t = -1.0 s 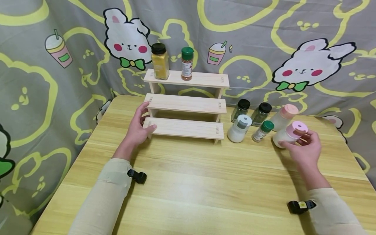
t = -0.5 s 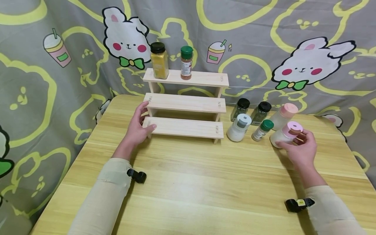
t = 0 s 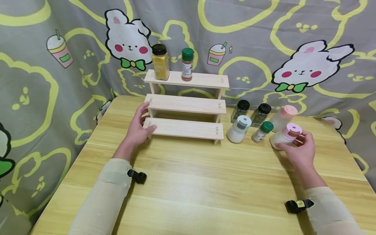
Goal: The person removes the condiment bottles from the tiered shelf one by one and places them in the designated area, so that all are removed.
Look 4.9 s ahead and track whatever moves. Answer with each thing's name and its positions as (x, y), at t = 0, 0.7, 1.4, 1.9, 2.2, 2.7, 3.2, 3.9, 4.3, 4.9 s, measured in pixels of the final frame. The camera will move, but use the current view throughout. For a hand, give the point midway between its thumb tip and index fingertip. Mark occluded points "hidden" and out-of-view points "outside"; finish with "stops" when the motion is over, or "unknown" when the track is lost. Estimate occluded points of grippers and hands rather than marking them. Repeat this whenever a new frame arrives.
white shaker with lilac-pink lid: (286, 136) (277, 132) stops
right hand: (287, 137) (297, 124) (293, 100) (275, 90) (260, 85) (238, 78) (222, 69) (202, 64) (191, 62) (186, 59)

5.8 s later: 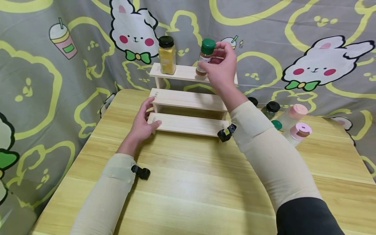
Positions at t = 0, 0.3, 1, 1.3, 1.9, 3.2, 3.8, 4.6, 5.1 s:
green-capped bottle of red-brown spice: (205, 57) (213, 59) (231, 68) (238, 75) (248, 94) (258, 128) (255, 138) (247, 145) (246, 147)
right hand: (206, 53) (214, 56) (232, 64) (239, 72) (250, 91) (260, 128) (256, 139) (249, 146) (248, 148)

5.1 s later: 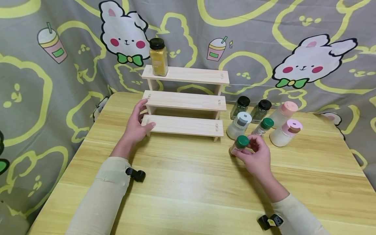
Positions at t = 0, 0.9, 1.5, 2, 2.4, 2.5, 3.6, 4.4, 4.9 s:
right hand: (241, 147) (243, 142) (242, 129) (233, 114) (221, 103) (217, 101) (181, 75) (162, 56) (157, 54)

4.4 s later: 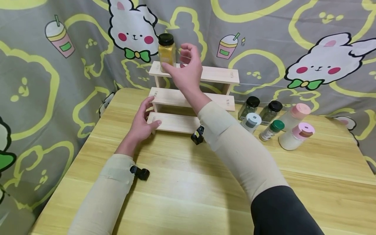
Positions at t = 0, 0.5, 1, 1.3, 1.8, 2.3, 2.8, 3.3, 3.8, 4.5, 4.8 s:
black-lidded jar of yellow powder: (167, 54) (167, 54) (167, 52) (166, 51) (167, 52) (171, 49) (183, 50) (197, 50) (213, 52) (240, 59) (251, 63)
right hand: (171, 52) (166, 50) (165, 51) (166, 51) (166, 51) (171, 49) (183, 50) (197, 50) (214, 52) (239, 58) (251, 62)

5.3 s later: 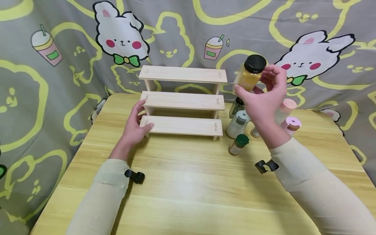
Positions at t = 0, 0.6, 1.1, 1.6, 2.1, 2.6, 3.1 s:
black-lidded jar of yellow powder: (249, 75) (271, 93) (279, 112) (278, 125) (273, 136) (268, 141) (266, 146)
right hand: (250, 74) (273, 92) (282, 111) (282, 125) (277, 137) (271, 141) (268, 146)

